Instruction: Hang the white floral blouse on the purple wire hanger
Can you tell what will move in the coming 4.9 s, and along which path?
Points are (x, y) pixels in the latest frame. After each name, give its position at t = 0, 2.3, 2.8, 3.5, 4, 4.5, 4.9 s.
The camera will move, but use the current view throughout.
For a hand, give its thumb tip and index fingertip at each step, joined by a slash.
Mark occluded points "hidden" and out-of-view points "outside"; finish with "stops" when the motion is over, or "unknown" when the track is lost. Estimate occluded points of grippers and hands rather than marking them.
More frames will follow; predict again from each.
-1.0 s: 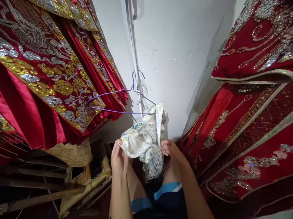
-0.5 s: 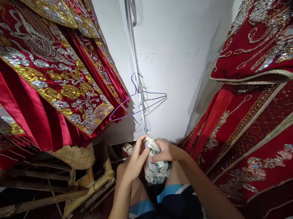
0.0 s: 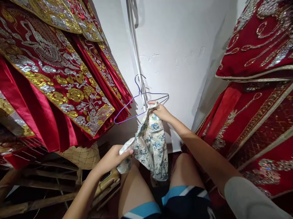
white floral blouse: (150, 143) (153, 127) (128, 171) (147, 129) (147, 134) (146, 133) (148, 130)
purple wire hanger: (141, 102) (142, 95) (105, 135) (141, 96) (145, 104) stops
left hand: (133, 151)/(124, 158) (120, 109)/(119, 113) (116, 109)/(124, 123) (126, 133)/(126, 133) (145, 150)/(139, 142) (145, 151)/(140, 145) (156, 154)/(155, 151)
right hand: (152, 111)/(148, 106) (181, 86)/(171, 88) (154, 130)/(149, 122) (180, 95)/(178, 101) (178, 138)/(177, 139) (162, 147)/(165, 158) (155, 153)/(155, 162)

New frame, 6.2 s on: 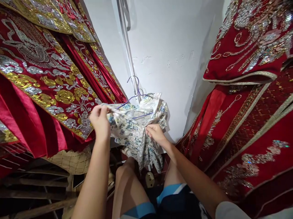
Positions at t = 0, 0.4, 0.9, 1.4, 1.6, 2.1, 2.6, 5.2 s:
white floral blouse: (140, 129) (150, 133) (155, 133) (159, 168) (154, 163) (144, 142) (145, 141) hidden
right hand: (145, 128)/(146, 134) (148, 144)/(148, 152) (159, 146)/(159, 154) (156, 141)/(147, 146) (147, 150)/(148, 147) (145, 109)/(145, 112) (148, 114)/(146, 117) (191, 202)/(144, 163)

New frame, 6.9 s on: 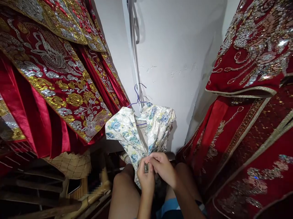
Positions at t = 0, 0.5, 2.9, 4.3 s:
white floral blouse: (142, 135) (143, 141) (159, 165) (142, 151)
left hand: (150, 162)/(152, 160) (150, 157)/(151, 157) (148, 153)/(145, 160) (126, 110)/(128, 112)
right hand: (147, 157)/(147, 164) (140, 108)/(138, 112) unknown

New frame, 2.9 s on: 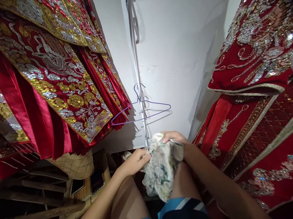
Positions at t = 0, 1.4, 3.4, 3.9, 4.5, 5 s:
white floral blouse: (161, 165) (144, 152) (108, 186) (147, 142) (147, 144) (146, 140)
left hand: (149, 153)/(147, 161) (126, 111)/(128, 112) unknown

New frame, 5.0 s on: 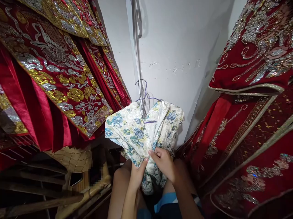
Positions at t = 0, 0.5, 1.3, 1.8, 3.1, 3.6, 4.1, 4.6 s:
white floral blouse: (146, 137) (145, 139) (143, 130) (149, 135) (153, 132) (158, 168) (162, 161) (143, 150)
left hand: (147, 158)/(143, 149) (148, 160)/(143, 151) (150, 150)/(150, 149) (162, 163)/(160, 170) (126, 142)/(127, 137) (148, 148)/(150, 153) (151, 154)/(151, 159) (120, 144)/(116, 152)
right hand: (149, 152)/(159, 159) (152, 148)/(159, 156) (142, 137)/(144, 142) (150, 103)/(149, 108) (158, 143)/(159, 149) (161, 148)/(161, 157) (161, 146)/(158, 142) (148, 119)/(145, 117)

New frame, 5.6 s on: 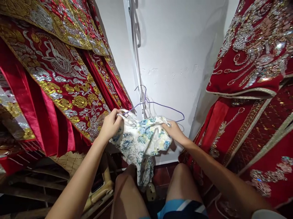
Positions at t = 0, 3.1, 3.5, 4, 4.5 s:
white floral blouse: (143, 140) (145, 145) (138, 144) (143, 136) (143, 137)
left hand: (120, 117)/(123, 115) (132, 161)/(136, 154) (140, 165)/(137, 155) (151, 162)/(151, 161) (149, 157)/(146, 162)
right hand: (161, 125)/(165, 129) (155, 155)/(157, 162) (150, 152)/(154, 163) (149, 161)/(148, 167) (144, 110)/(142, 114)

